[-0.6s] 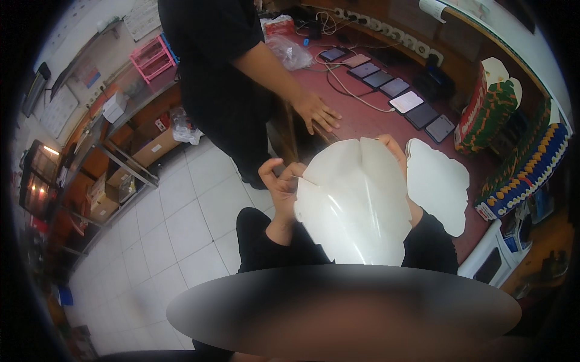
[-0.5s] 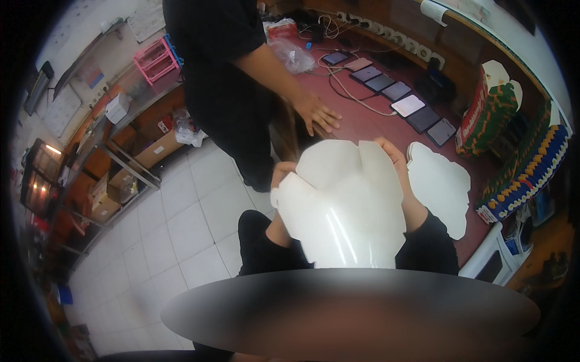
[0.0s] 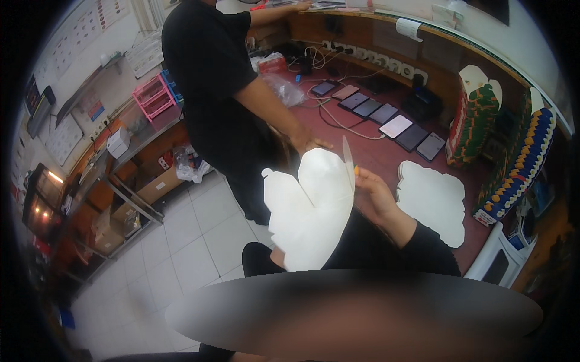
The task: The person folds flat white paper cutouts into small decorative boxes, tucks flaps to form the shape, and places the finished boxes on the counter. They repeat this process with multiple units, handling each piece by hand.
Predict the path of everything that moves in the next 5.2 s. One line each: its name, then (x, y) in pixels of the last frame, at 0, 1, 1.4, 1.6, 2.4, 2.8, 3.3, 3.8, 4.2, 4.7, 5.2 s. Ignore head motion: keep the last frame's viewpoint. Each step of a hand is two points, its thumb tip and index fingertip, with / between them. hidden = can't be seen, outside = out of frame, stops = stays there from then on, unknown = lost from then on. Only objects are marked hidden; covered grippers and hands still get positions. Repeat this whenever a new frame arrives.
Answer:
printed paper box cutout: (310, 213) (343, 196) (337, 191) (330, 184) (333, 210) (321, 213) (353, 173) (362, 162) (362, 158) (345, 173) (332, 181)
left hand: (304, 209)/(308, 191) (316, 222)/(309, 191) (317, 216)/(318, 205) (310, 213)/(314, 204) (333, 234)/(325, 226) (323, 224)/(315, 219) (314, 206)/(274, 177) (352, 218)/(345, 190) (344, 208)/(346, 192) (347, 217)/(342, 212) (351, 231)/(343, 222)
right hand: (353, 176)/(342, 175) (380, 167)/(379, 155) (372, 177)/(370, 165) (365, 185)/(362, 172) (354, 200)/(350, 188) (341, 212)/(338, 188) (362, 188)/(371, 152) (374, 165)/(390, 139) (374, 165)/(391, 140) (358, 174)/(371, 154) (347, 180)/(349, 167)

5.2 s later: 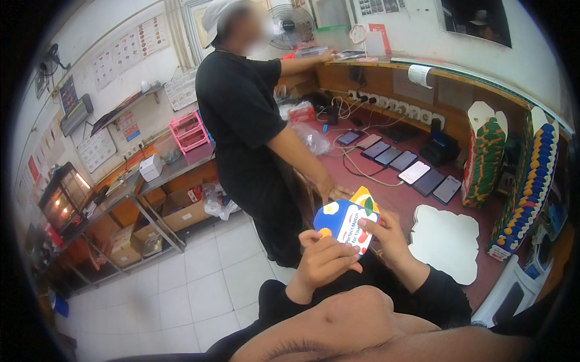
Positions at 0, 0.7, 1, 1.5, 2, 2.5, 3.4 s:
printed paper box cutout: (347, 223) (358, 218) (359, 219) (360, 220) (354, 219) (363, 211) (387, 227)
left hand: (361, 267)/(353, 258) (362, 258)/(357, 255) (363, 260)/(355, 258) (348, 256)/(322, 225) (339, 253)/(341, 249) (355, 261)/(347, 259) (352, 258)/(347, 260)
right hand: (361, 222)/(365, 211) (362, 225)/(372, 203) (362, 227)/(371, 203) (364, 240)/(381, 194) (364, 236)/(373, 201) (405, 218)/(414, 167) (410, 247)/(410, 192)

